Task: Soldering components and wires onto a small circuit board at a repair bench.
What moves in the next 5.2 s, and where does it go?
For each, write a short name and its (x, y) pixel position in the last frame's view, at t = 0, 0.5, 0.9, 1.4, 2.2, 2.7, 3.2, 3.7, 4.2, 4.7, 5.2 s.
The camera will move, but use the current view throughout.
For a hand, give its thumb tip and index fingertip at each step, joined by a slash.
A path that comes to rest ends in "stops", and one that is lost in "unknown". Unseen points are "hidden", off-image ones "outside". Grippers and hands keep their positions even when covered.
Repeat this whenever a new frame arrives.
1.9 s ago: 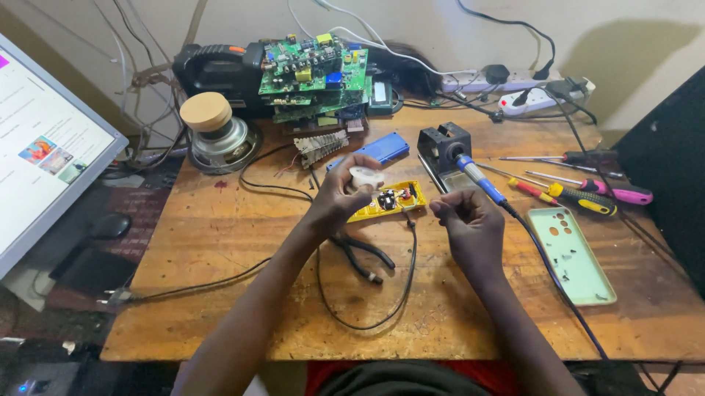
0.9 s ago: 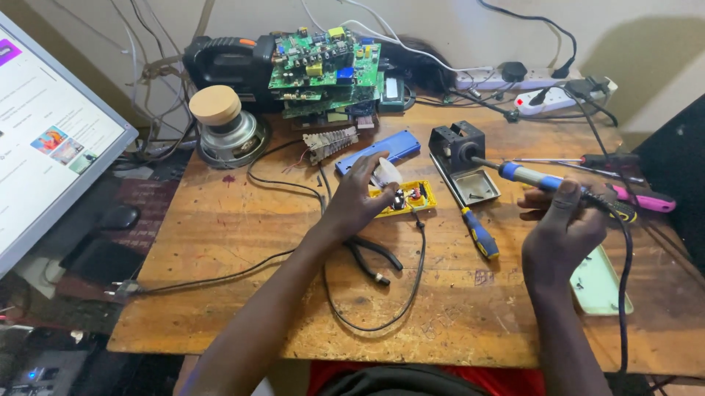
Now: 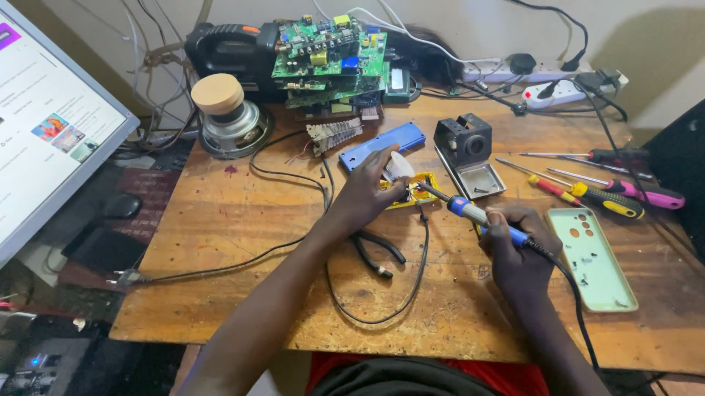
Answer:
left hand: (408, 182)/(398, 144) (407, 182)/(399, 143) (407, 182)/(396, 144) (404, 182)/(396, 144) (405, 183)/(398, 146) (408, 181)/(401, 151) (409, 184)/(402, 149) (415, 180)/(406, 154) (419, 181)/(412, 150) (412, 178)/(409, 144) (403, 168)/(397, 142)

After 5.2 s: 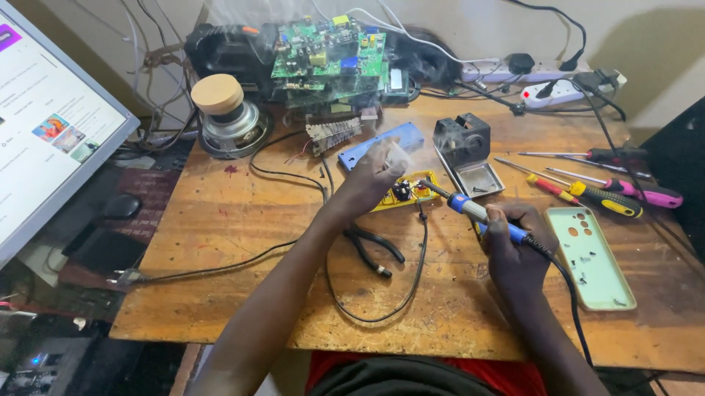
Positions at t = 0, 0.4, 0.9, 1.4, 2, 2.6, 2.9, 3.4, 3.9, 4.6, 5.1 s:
blue and grey soldering iron: (478, 212) (479, 210) (481, 164) (465, 174) (460, 179) (478, 206) stops
white solder wire spool: (397, 158) (400, 158) (427, 184) (422, 185) (406, 190) (390, 168) stops
left hand: (402, 167)/(396, 141) (407, 174)/(408, 142) (432, 210)/(438, 170) (435, 214)/(431, 168) (414, 212)/(402, 173) (397, 184)/(393, 156) (399, 184)/(393, 156) (399, 185)/(393, 158) (397, 183)/(390, 157) (399, 183)/(392, 158) (401, 179)/(392, 154)
right hand: (489, 209)/(489, 208) (492, 208)/(491, 210) (467, 194)/(483, 175) (446, 208)/(473, 182) (449, 210)/(465, 192) (496, 211)/(492, 200) (496, 216)/(492, 207) (490, 215)/(487, 206) stops

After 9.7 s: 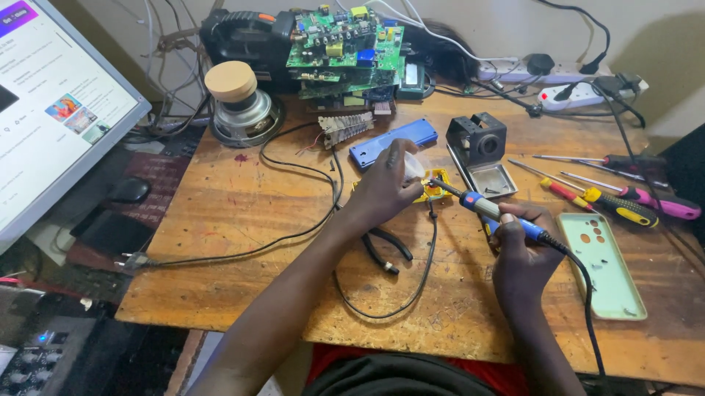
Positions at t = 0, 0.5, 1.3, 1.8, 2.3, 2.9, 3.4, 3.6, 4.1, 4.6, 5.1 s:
white solder wire spool: (413, 167) (415, 168) (416, 168) (413, 181) (415, 206) stops
left hand: (420, 185)/(416, 153) (419, 185)/(411, 155) (421, 190)/(419, 155) (420, 201)/(420, 159) (432, 230)/(427, 168) (397, 182)/(403, 179) (396, 184)/(402, 181) (395, 183)/(402, 181) (395, 183)/(402, 181) (396, 182)/(397, 185) (397, 180)/(399, 175)

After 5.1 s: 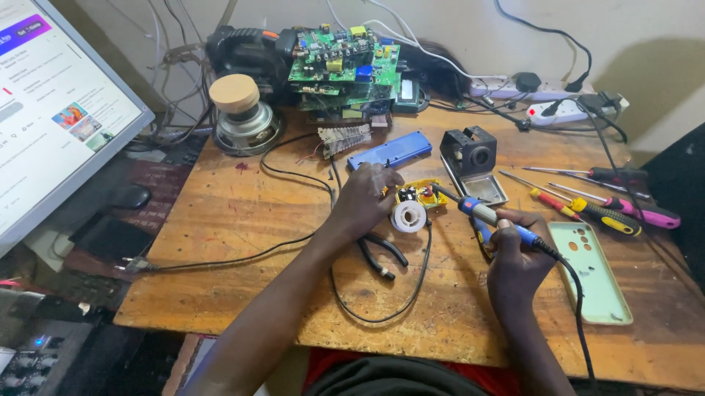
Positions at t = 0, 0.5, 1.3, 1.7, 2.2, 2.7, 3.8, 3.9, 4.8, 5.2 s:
blue and grey soldering iron: (488, 216) (488, 215) (477, 218) (466, 216) (466, 216) (468, 218) (476, 219) (475, 218) (478, 218) (498, 210)
right hand: (502, 220)/(500, 211) (501, 221)/(501, 210) (490, 221)/(489, 211) (478, 219)/(476, 211) (481, 223)/(476, 216) (481, 226)/(476, 215) (494, 224)/(490, 214) (493, 223)/(489, 214) (496, 222)/(492, 213) (518, 217)/(514, 210)

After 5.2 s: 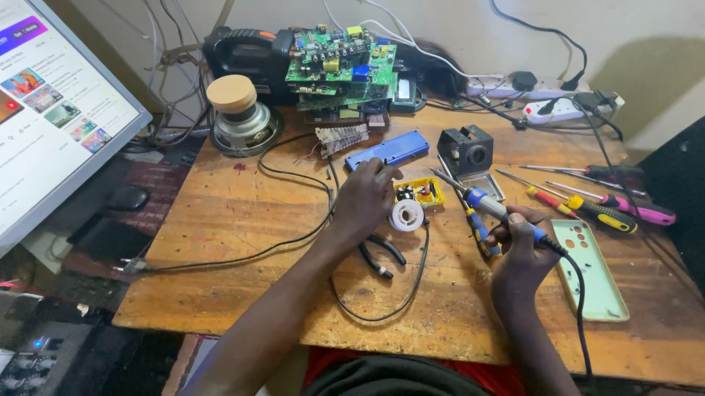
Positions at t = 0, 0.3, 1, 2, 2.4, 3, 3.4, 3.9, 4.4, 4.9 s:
blue and grey soldering iron: (495, 209) (523, 206) (525, 188) (501, 183) stops
left hand: (389, 185)/(398, 179) (385, 192)/(396, 181) (389, 195)/(398, 187) (397, 183)/(401, 180) (403, 185)/(402, 181) (403, 181)/(402, 180) stops
right hand: (515, 215)/(511, 209) (542, 218)/(539, 210) (544, 199)/(540, 185) (500, 196)/(460, 198) (424, 193)/(423, 177) (426, 186)/(423, 180) (428, 181)/(424, 179) (423, 179)/(422, 181) (425, 184)/(422, 179) (433, 188)/(427, 179)

